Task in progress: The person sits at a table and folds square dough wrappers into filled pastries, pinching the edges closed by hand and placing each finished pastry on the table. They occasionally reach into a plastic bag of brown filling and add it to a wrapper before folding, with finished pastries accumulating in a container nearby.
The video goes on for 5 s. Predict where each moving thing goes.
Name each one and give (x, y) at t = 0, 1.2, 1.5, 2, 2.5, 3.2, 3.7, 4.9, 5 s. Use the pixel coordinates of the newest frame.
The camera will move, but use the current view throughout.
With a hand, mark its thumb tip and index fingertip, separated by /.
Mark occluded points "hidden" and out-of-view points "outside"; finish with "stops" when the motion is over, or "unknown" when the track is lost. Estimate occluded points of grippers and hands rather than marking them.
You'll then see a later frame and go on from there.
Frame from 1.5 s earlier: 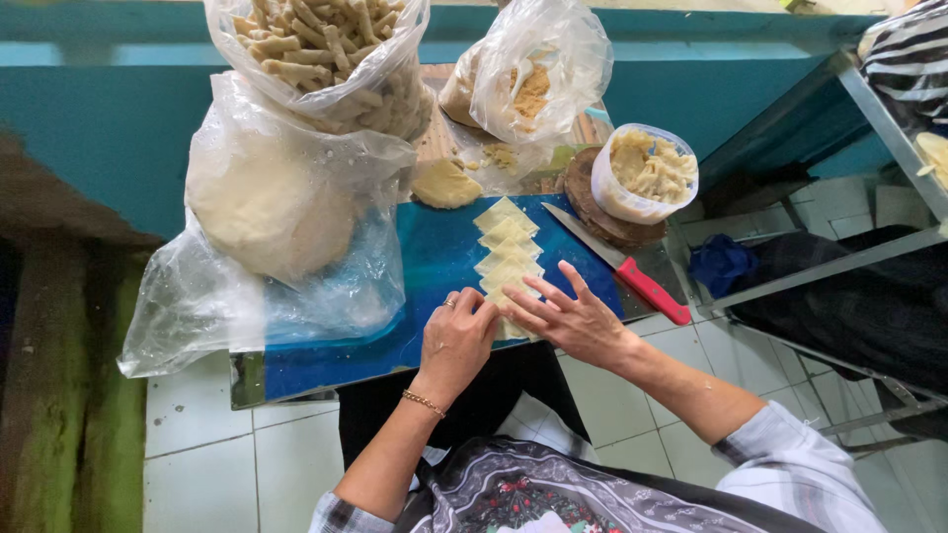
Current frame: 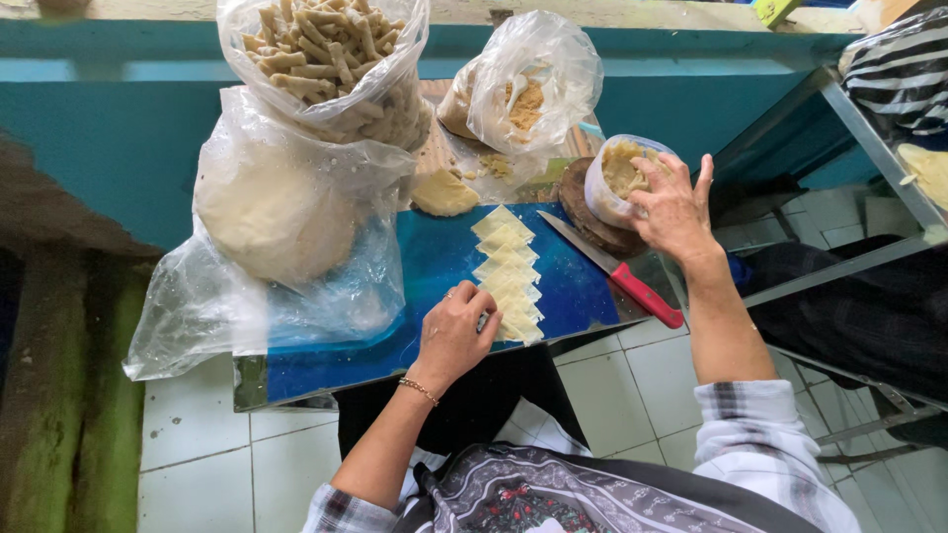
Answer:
left hand: (498, 314)/(489, 314) (479, 282)/(486, 268) (477, 281)/(485, 268) (477, 281)/(485, 267) (476, 284)/(487, 267) (478, 284)/(487, 267) (478, 288)/(486, 268) (484, 278)/(489, 266) (479, 268)/(484, 256)
right hand: (630, 222)/(630, 207) (641, 220)/(642, 211) (632, 223)/(636, 213) (639, 222)/(643, 192) (525, 227)/(501, 209) (528, 244)/(506, 228) (540, 115)/(533, 95) (552, 83)/(605, 46) (562, 55)/(569, 30)

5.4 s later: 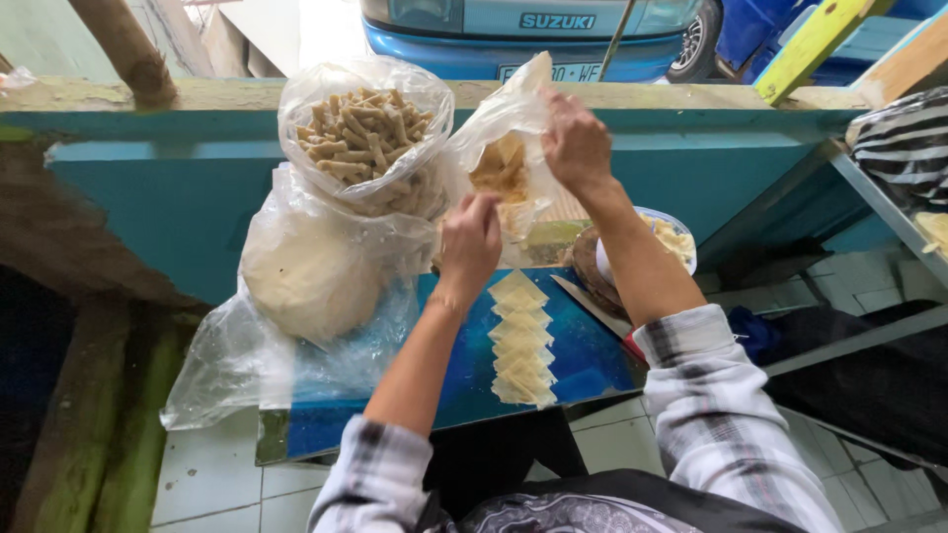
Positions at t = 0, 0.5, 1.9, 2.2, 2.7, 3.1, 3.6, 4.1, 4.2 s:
clear plastic bag of brown filling: (504, 155) (509, 146) (518, 151) (555, 125) (538, 145) (533, 140) (539, 177) (546, 172) (544, 168)
left hand: (492, 210)/(498, 203) (506, 162)/(506, 162) (509, 197)/(452, 176) (490, 133)/(498, 107) (489, 187)/(481, 173) (497, 183)/(487, 176) (473, 177)/(461, 147) (507, 210)/(500, 205) (512, 213)/(509, 210)
right hand: (547, 128)/(541, 88) (547, 132)/(565, 82) (568, 143)/(572, 148) (612, 91)/(614, 93) (601, 79)/(603, 66) (581, 108)/(579, 95) (546, 217)/(546, 217) (564, 157)/(565, 164) (553, 159)/(556, 166)

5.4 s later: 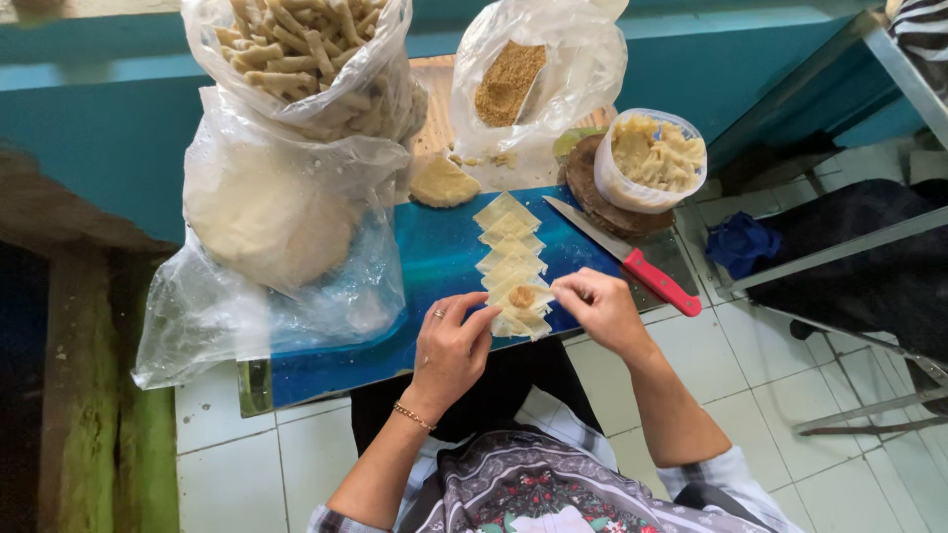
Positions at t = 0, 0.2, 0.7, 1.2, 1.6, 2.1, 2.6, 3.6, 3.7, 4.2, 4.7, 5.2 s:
small white plastic spoon: (539, 296) (540, 306) (538, 309) (550, 93) (511, 104) stops
left hand: (486, 327)/(495, 309) (497, 335)/(517, 305) (498, 340)/(517, 314) (496, 328)/(483, 318) (490, 327)/(479, 318) (493, 328)/(486, 327) (506, 337)/(501, 326) (500, 319)/(496, 315) (499, 325)/(499, 320) (507, 327)/(500, 327) (518, 340)/(515, 334) (514, 341)/(512, 336)
right hand: (558, 291)/(556, 288) (555, 306)/(554, 298) (559, 309)/(557, 301) (572, 99)/(573, 109) (537, 255)/(540, 245) (543, 328)/(550, 318) (524, 331)/(532, 303) (522, 328)/(519, 320) (522, 333)/(515, 323) (521, 325)/(528, 321) (528, 332)/(531, 324) (531, 333)/(533, 328)

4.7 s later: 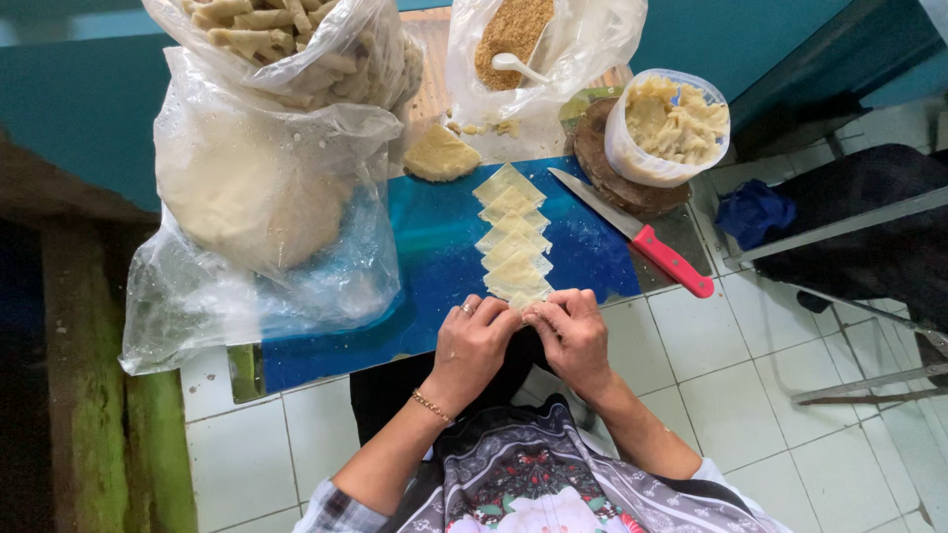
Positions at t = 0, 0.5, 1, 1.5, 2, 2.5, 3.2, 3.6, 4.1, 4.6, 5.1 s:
small white plastic spoon: (515, 64) (515, 64) (515, 64) (515, 64) (515, 64) (512, 64) (514, 58) (541, 231) (535, 276) (559, 84) (520, 65)
left hand: (519, 324)/(516, 318) (515, 325)/(512, 319) (518, 327)/(521, 314) (508, 325)/(509, 319) (518, 326)/(515, 308) (348, 127)/(337, 107) (405, 166)/(404, 152) (482, 287)/(484, 272) (498, 303)/(514, 283) (498, 290)/(482, 284) (494, 287)/(483, 285)
right hand: (530, 315)/(533, 307) (533, 317)/(535, 311) (533, 316)/(533, 308) (532, 324)/(532, 316) (530, 323)/(532, 306) (524, 82)/(533, 68) (530, 45)/(531, 60) (555, 226)/(555, 226) (569, 288)/(555, 269) (578, 91)/(576, 80) (543, 268)/(557, 267)

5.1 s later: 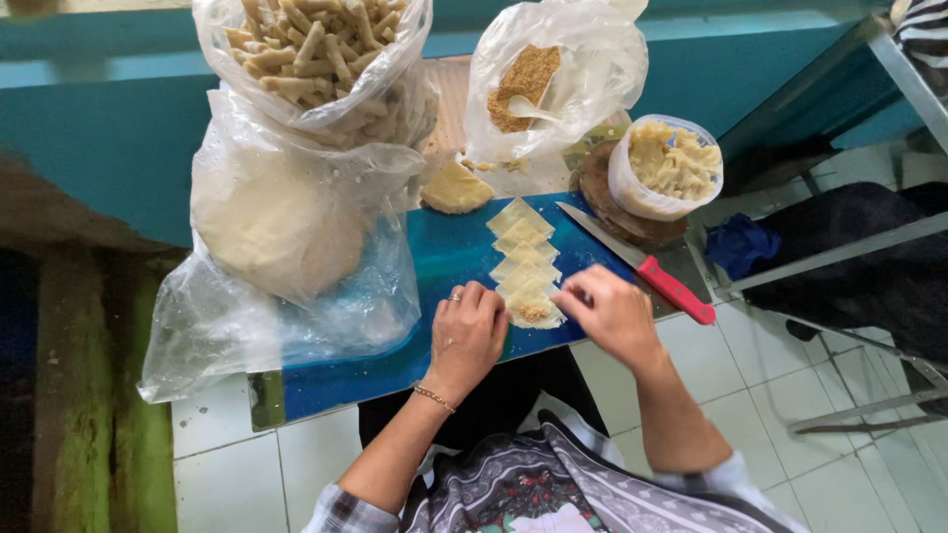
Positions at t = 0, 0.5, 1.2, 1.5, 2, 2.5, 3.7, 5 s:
small white plastic spoon: (529, 110) (529, 110) (529, 110) (529, 110) (529, 110) (529, 110) (529, 110) (509, 114)
left hand: (508, 314)/(498, 312) (516, 320)/(507, 309) (516, 321)/(518, 312) (513, 327)/(521, 316) (521, 340)/(519, 338) (522, 349)/(523, 342) (517, 342)/(531, 325) (301, 73)/(304, 51)
right hand: (555, 296)/(568, 295) (554, 325)/(569, 305) (550, 318)/(556, 311) (539, 334)/(540, 313) (533, 343)/(537, 335) (532, 335)/(534, 330) (539, 331)/(537, 320) (516, 112)/(526, 119)

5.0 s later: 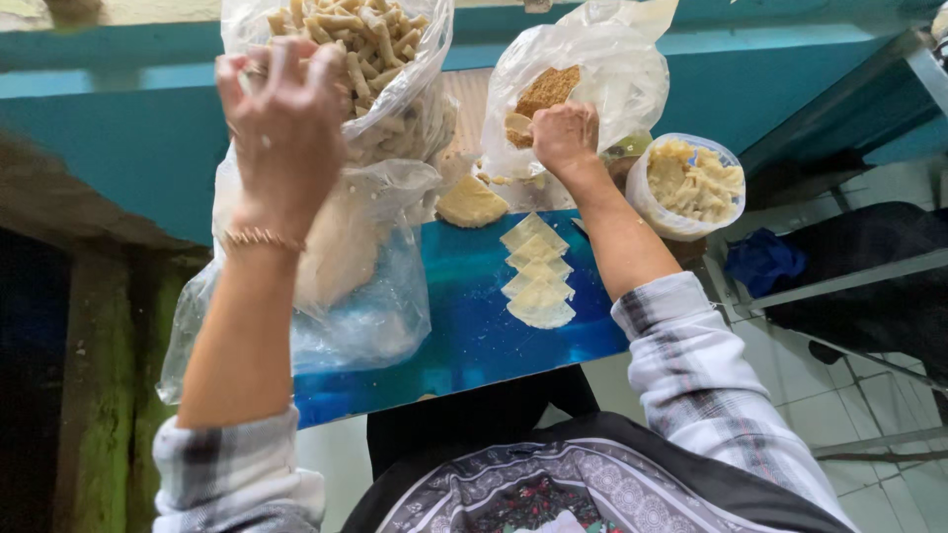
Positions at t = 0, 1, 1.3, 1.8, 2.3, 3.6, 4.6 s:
small white plastic spoon: (527, 127) (560, 304) (556, 313) (581, 169) (533, 137) stops
square dough wrapper: (541, 311) (541, 311) (541, 311) (541, 311) (537, 325) (542, 338) (543, 331)
left hand: (323, 90)/(327, 70) (509, 347)/(514, 321) (529, 343)/(540, 319) (508, 330)/(504, 321) (519, 329)/(500, 321) (526, 352)/(527, 352) (535, 340)/(533, 339)
right hand: (535, 125)/(544, 132) (573, 302)/(578, 302) (574, 315)/(578, 311) (599, 179)/(599, 165) (568, 312)/(582, 304) (543, 348)/(545, 343) (545, 337)/(547, 332)

